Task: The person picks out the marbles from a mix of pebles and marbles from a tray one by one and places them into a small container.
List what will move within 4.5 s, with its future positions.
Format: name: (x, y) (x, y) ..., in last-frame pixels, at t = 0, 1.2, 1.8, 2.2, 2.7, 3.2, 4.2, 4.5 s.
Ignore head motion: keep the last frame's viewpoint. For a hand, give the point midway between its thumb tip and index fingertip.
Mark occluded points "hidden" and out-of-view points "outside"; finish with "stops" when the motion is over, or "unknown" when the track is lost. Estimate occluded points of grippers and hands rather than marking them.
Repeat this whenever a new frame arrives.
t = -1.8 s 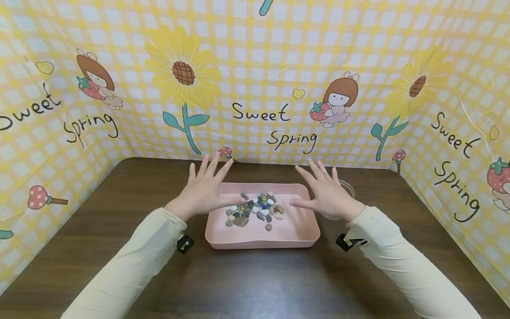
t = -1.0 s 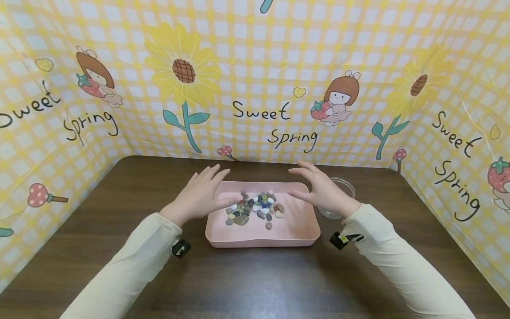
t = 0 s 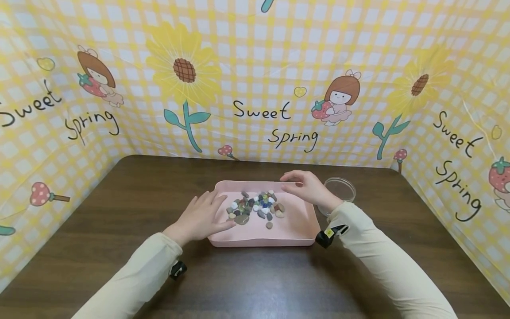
right hand: (273, 184) (268, 184) (268, 190) (268, 198) (268, 204) stops

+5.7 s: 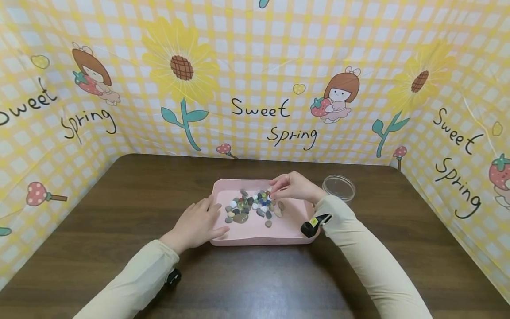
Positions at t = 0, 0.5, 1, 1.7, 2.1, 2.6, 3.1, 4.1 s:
dark red marble: (272, 195) (276, 195) (282, 196) (295, 191) (305, 187) (318, 184) (328, 182) (341, 179)
right hand: (263, 195) (268, 196) (274, 196) (286, 191) (296, 187) (309, 184) (318, 181) (333, 177)

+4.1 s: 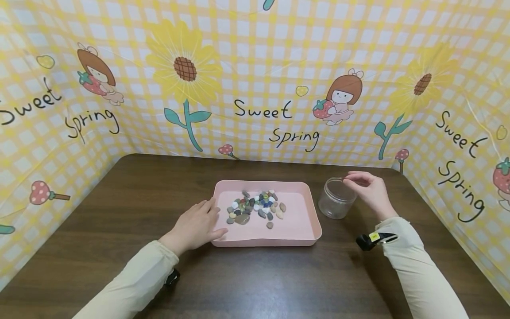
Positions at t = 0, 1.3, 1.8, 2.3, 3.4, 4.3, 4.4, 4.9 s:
right hand: (335, 179) (334, 184) (334, 184) (335, 184) (302, 169) (277, 176) (276, 178) (269, 181)

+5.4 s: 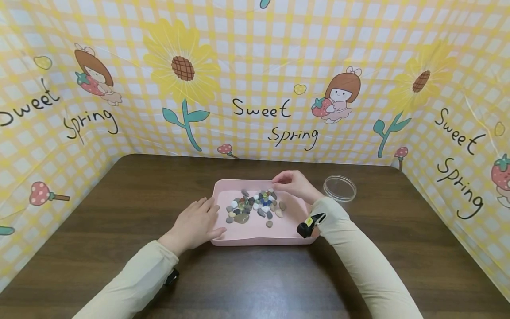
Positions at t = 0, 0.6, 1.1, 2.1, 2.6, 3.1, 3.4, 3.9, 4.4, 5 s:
light blue glass marble: (268, 202) (268, 202) (268, 202) (268, 200) (268, 201) (267, 196) (267, 194) (269, 191) (275, 188) (281, 187)
right hand: (264, 184) (261, 194) (261, 199) (261, 201) (260, 201) (259, 196) (260, 194) (262, 189) (267, 188) (274, 187)

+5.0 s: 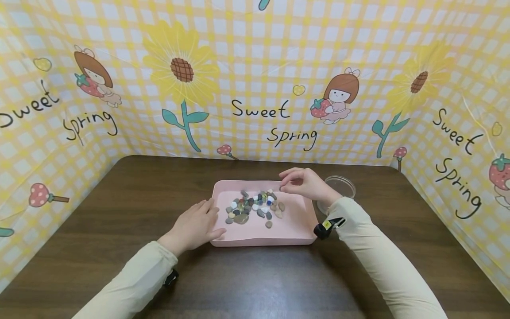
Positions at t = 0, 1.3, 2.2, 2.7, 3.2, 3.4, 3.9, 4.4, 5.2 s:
light blue glass marble: (280, 188) (312, 181) (333, 176) (337, 178) (339, 181) (340, 183) (328, 211) (328, 211) hidden
right hand: (273, 187) (303, 180) (323, 174) (328, 177) (331, 180) (331, 181) (327, 176) (304, 175) (270, 181)

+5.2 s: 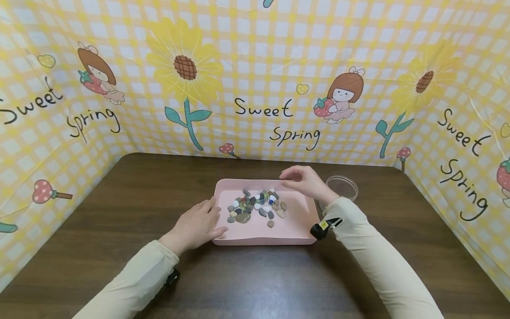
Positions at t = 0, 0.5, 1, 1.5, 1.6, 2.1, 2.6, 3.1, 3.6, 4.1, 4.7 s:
dark blue marble: (271, 202) (271, 202) (271, 202) (271, 202) (271, 202) (271, 201) (270, 201) (270, 200) (270, 196) (270, 192) (273, 188)
right hand: (273, 180) (264, 186) (263, 195) (262, 200) (262, 200) (262, 201) (262, 201) (261, 202) (261, 196) (262, 190) (265, 188)

